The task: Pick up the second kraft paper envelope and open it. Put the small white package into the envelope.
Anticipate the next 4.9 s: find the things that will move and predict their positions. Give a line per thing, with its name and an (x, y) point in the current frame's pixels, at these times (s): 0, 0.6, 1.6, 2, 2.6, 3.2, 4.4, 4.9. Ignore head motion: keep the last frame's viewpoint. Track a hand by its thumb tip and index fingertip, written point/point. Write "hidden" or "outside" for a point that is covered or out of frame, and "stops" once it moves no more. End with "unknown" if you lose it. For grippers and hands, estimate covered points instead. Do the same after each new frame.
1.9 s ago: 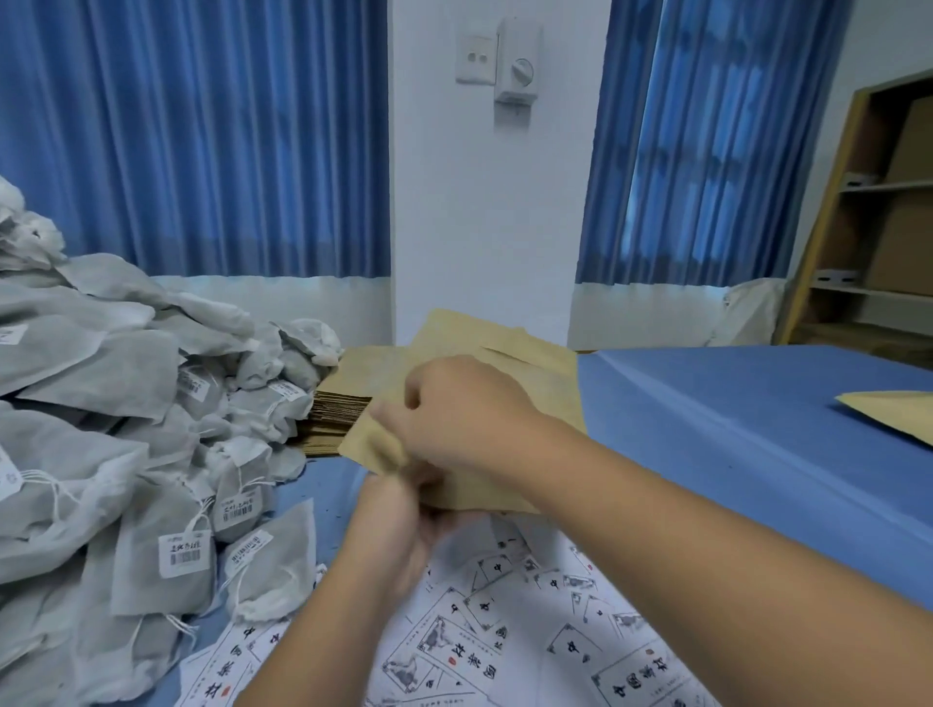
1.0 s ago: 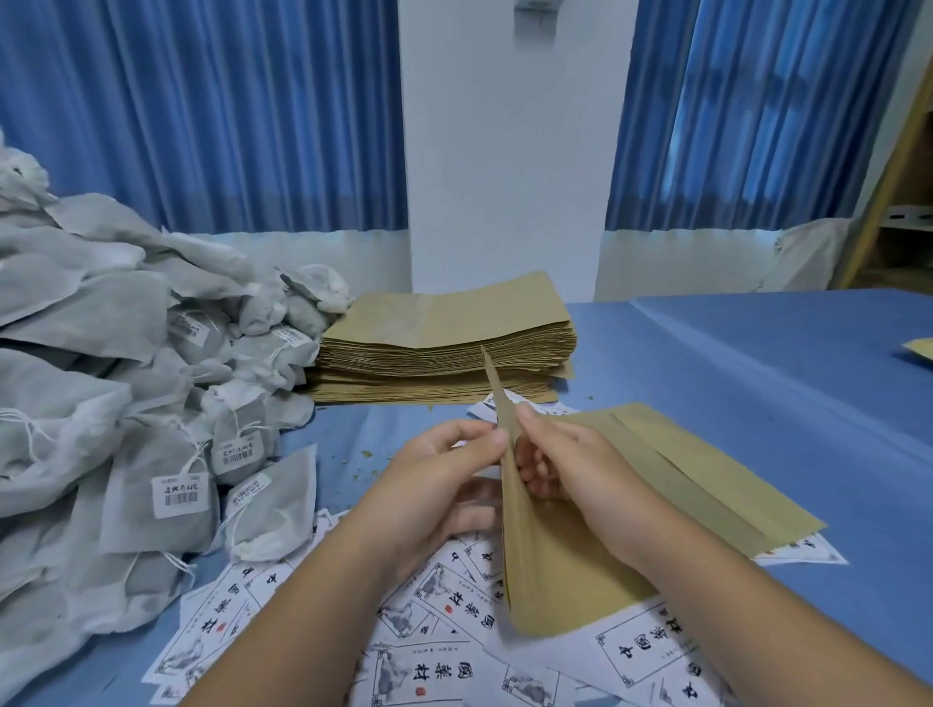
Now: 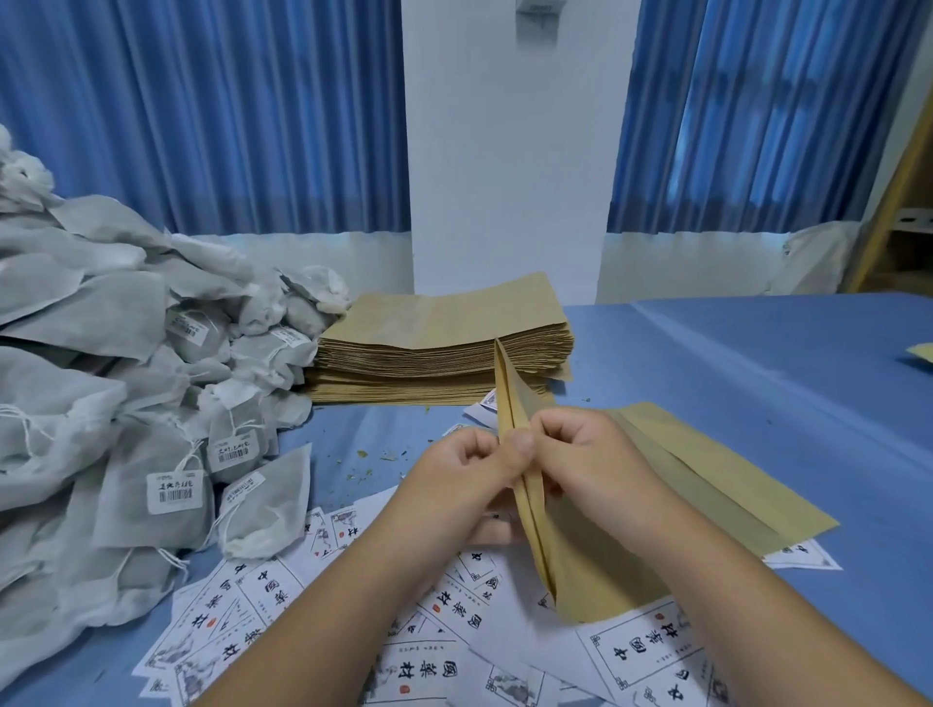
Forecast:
kraft paper envelope: (656, 503) (649, 483) (566, 479) (538, 425) (518, 433) (538, 427) (551, 424) (549, 428)
small white drawstring packages: (233, 433) (233, 433) (233, 433) (233, 433) (233, 433) (265, 425) (359, 328) (460, 393)
left hand: (543, 437)/(523, 466) (532, 464)/(513, 473) (479, 465)/(492, 438) (455, 458)/(461, 445) (416, 412)/(437, 418) (253, 399)/(246, 382) (370, 357)/(371, 316) (438, 405)/(445, 408)
right hand: (509, 433)/(539, 467) (518, 421)/(557, 456) (489, 412)/(510, 396) (492, 345)/(506, 350) (472, 356)/(478, 344) (467, 359)/(474, 351) (469, 353)/(478, 350) (483, 351)/(493, 340)

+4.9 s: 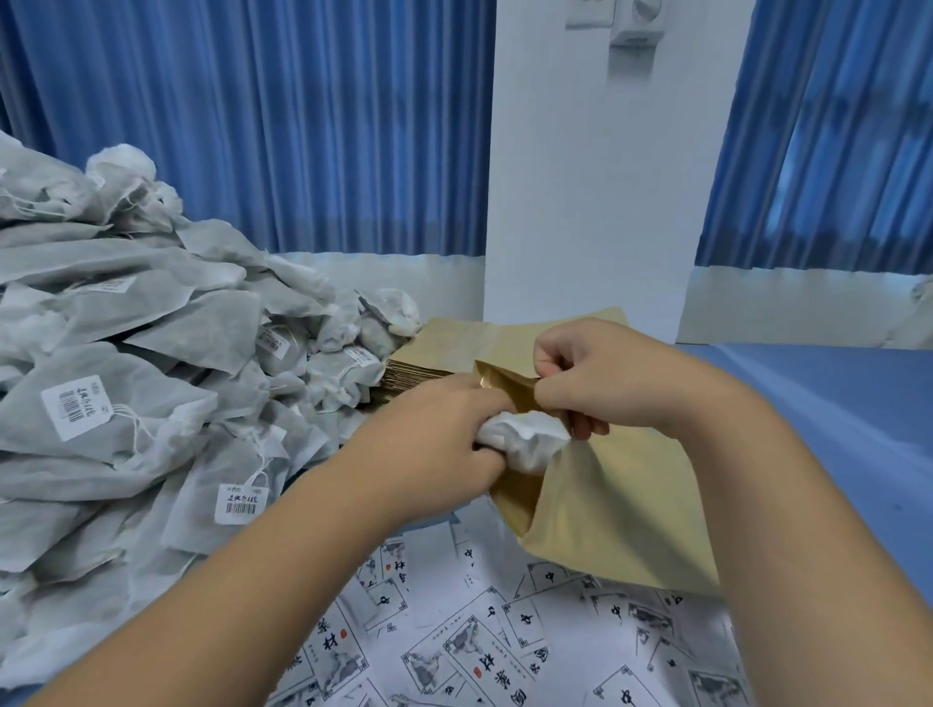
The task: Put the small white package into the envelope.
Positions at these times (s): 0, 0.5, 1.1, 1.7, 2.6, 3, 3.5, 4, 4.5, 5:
kraft paper envelope: (620, 488) (642, 495) (652, 483) (641, 476) (574, 505) (572, 502) (565, 507) (577, 497) (585, 495) (599, 488)
small white drawstring packages: (522, 437) (537, 421) (549, 430) (553, 444) (476, 462) (473, 465) (470, 464) (478, 460) (486, 455) (496, 448)
small white drawstring packages: (105, 411) (105, 411) (105, 411) (105, 411) (183, 414) (210, 408) (281, 341) (299, 367) (305, 374) (386, 355)
left hand: (498, 447)/(504, 452) (532, 464)/(561, 377) (529, 426)/(551, 393) (543, 413)/(533, 389) (191, 448)/(175, 372) (183, 415)/(155, 412) (270, 339)/(253, 340) (287, 371)/(273, 307) (294, 397)/(296, 346) (377, 388)/(394, 317)
right hand: (551, 393)/(562, 384) (561, 381)/(575, 375) (563, 373)/(583, 362) (559, 365)/(574, 358) (514, 405)/(522, 399) (510, 409)/(518, 404) (507, 416)/(512, 408) (514, 409)/(520, 402) (522, 403)/(530, 398) (529, 395)/(541, 388)

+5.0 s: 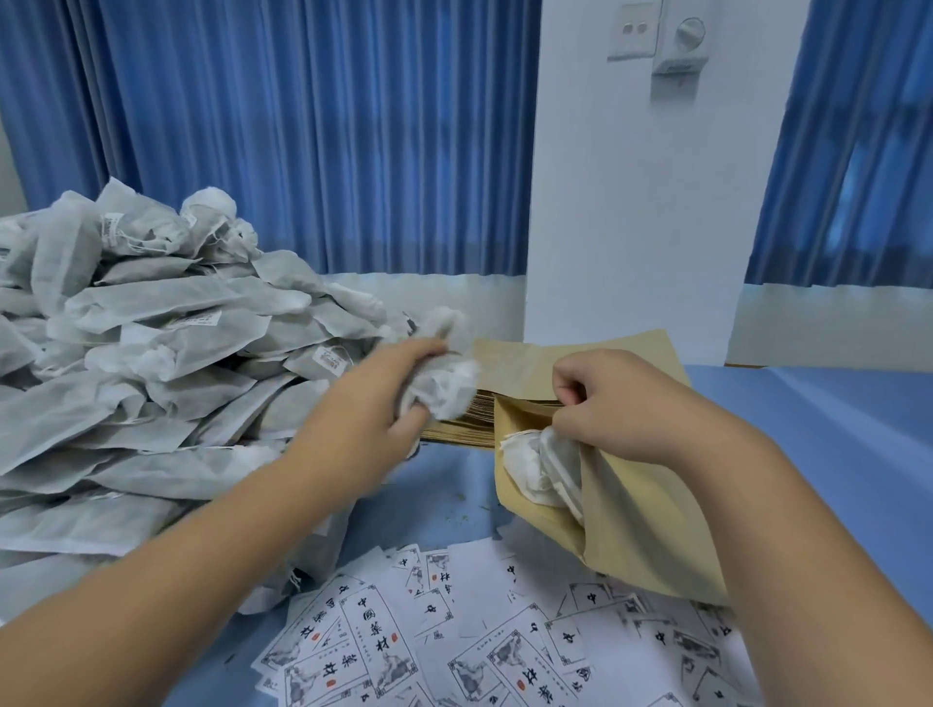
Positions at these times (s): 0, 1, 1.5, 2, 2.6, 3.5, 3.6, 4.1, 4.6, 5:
kraft paper envelope: (641, 510) (673, 492) (688, 473) (658, 474) (637, 493) (640, 502) (646, 502) (647, 498) (660, 497) (678, 496)
small white drawstring packages: (437, 376) (558, 436) (633, 474) hidden hidden hidden hidden hidden hidden hidden
small white drawstring package: (324, 536) (324, 536) (324, 536) (324, 536) (350, 494) (515, 482) (539, 477) (587, 478) (608, 496) (628, 513)
left hand: (428, 406)/(445, 341) (603, 467)/(586, 473) (645, 493)/(637, 472) (589, 473)/(586, 495) (336, 500)/(333, 459) (535, 464)/(531, 446) (560, 449)/(550, 440) (598, 510)/(584, 509) (591, 474)/(582, 500) (502, 593)/(479, 543)
right hand: (571, 416)/(584, 410) (607, 381)/(595, 385) (631, 366)/(620, 368) (615, 359)/(610, 360) (591, 382)/(590, 386) (587, 396)/(583, 399) (587, 396)/(586, 396) (590, 388)/(591, 388) (597, 381)/(598, 383) (628, 392)/(632, 392)

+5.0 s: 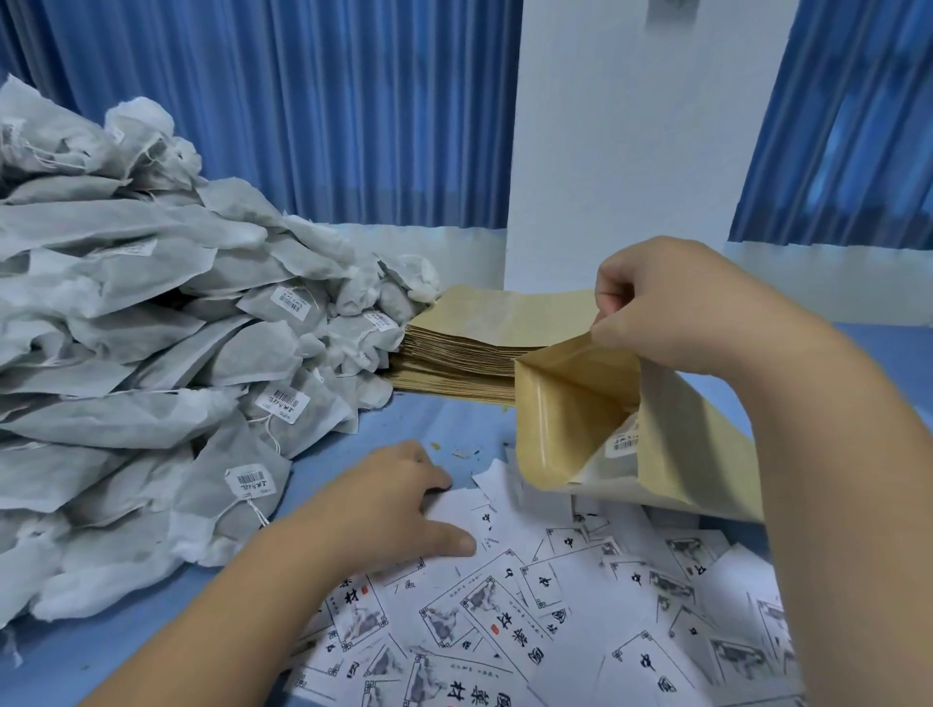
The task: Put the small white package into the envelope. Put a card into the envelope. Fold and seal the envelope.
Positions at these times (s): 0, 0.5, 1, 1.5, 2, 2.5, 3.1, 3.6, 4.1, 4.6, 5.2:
kraft paper envelope: (663, 437) (667, 442) (671, 436) (677, 434) (687, 447) (744, 543) (829, 543) (812, 534) (780, 531) (793, 520) (796, 527)
small white drawstring package: (615, 452) (609, 455) (634, 449) (628, 450) (647, 458) (792, 564) hidden hidden hidden hidden hidden
white paper card: (459, 518) (454, 502) (533, 401) hidden hidden hidden hidden hidden hidden hidden hidden
left hand: (476, 540)/(453, 490) (450, 463)/(451, 464) (497, 383)/(500, 390) (569, 394)/(565, 410) (581, 382)/(573, 391) (608, 481)/(653, 437) (806, 613)/(829, 534) (716, 602)/(795, 577) (758, 696)/(789, 609) (726, 633)/(770, 601) (639, 518)/(629, 523)
right hand: (615, 329)/(621, 327) (616, 333)/(625, 331) (624, 330)/(632, 328) (621, 330)/(623, 328) (628, 335)/(625, 335) (716, 470)/(727, 438) outside/(809, 544) outside/(772, 603) (821, 706)/(755, 613) outside outside/(923, 672)

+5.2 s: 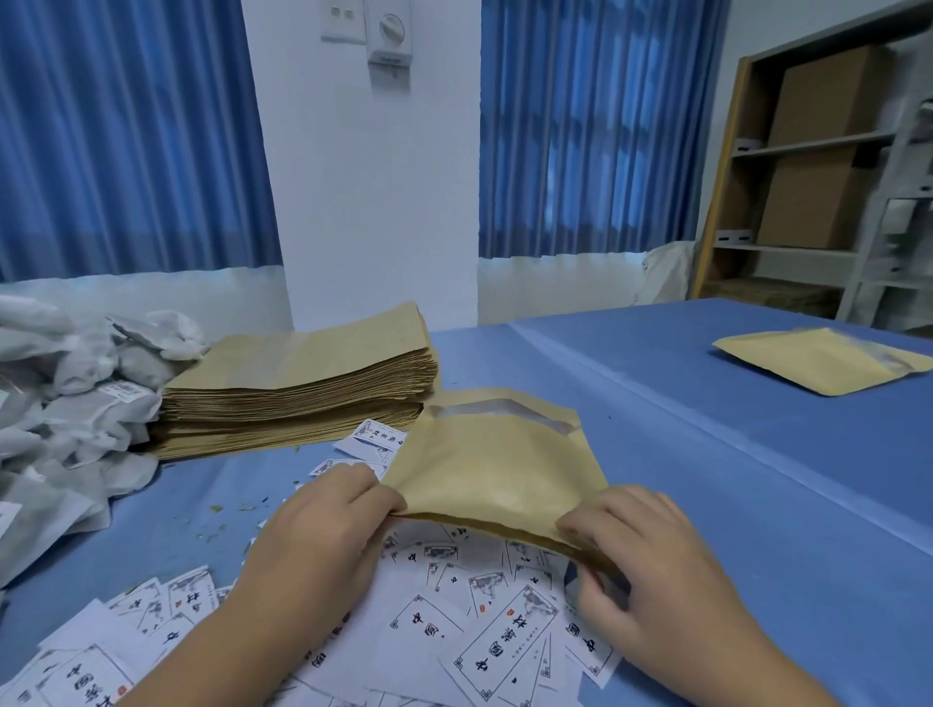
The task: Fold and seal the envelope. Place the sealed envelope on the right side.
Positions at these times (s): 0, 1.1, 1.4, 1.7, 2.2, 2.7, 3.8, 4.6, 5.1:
kraft paper envelope: (493, 474) (516, 466) (523, 468) (524, 467) (529, 473) (522, 471) (745, 427) (674, 383) (674, 383)
left hand: (388, 507)/(390, 514) (405, 546)/(433, 537) (407, 572)/(431, 552) (436, 577)/(463, 557) (480, 587)/(502, 575) (478, 532)/(489, 532) (570, 427)/(539, 414) (678, 417)/(685, 414) (346, 421)/(359, 405)
right hand: (590, 567)/(566, 539) (603, 572)/(589, 554) (586, 580)/(570, 565) (596, 594)/(582, 573) (578, 571)/(568, 573) (614, 498)/(597, 497) (730, 500)/(721, 456) (813, 440)/(800, 437) (495, 396)/(486, 396)

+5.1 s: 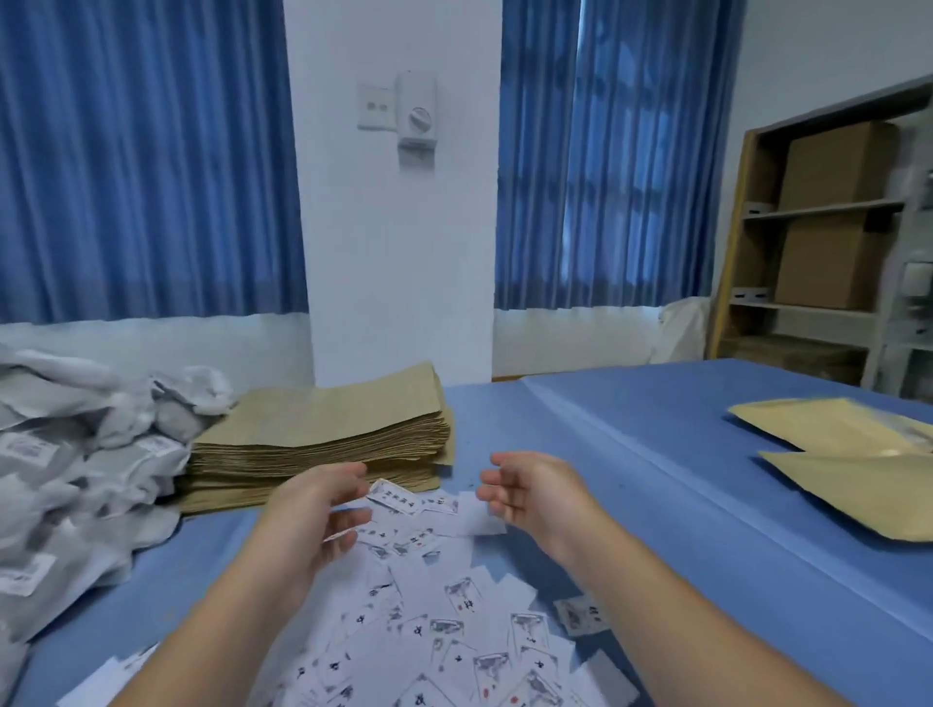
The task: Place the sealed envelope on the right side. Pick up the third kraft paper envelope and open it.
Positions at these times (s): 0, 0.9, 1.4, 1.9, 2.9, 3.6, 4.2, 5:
kraft paper envelope: (324, 410) (329, 414) (341, 415) (350, 419) (540, 590) (506, 558) (504, 544) (488, 516)
left hand: (355, 486)/(368, 471) (273, 531)/(289, 524) (360, 513)/(339, 482) (310, 515)/(329, 497) (374, 533)/(388, 560) (377, 572)/(370, 574) (406, 549)/(388, 552) (395, 541)/(412, 529)
right hand: (499, 464)/(490, 463) (420, 424)/(383, 417) (264, 446)/(281, 452) (163, 466)/(235, 462) (367, 508)/(394, 578) (358, 532)/(404, 557) (385, 522)/(387, 537) (378, 516)/(393, 537)

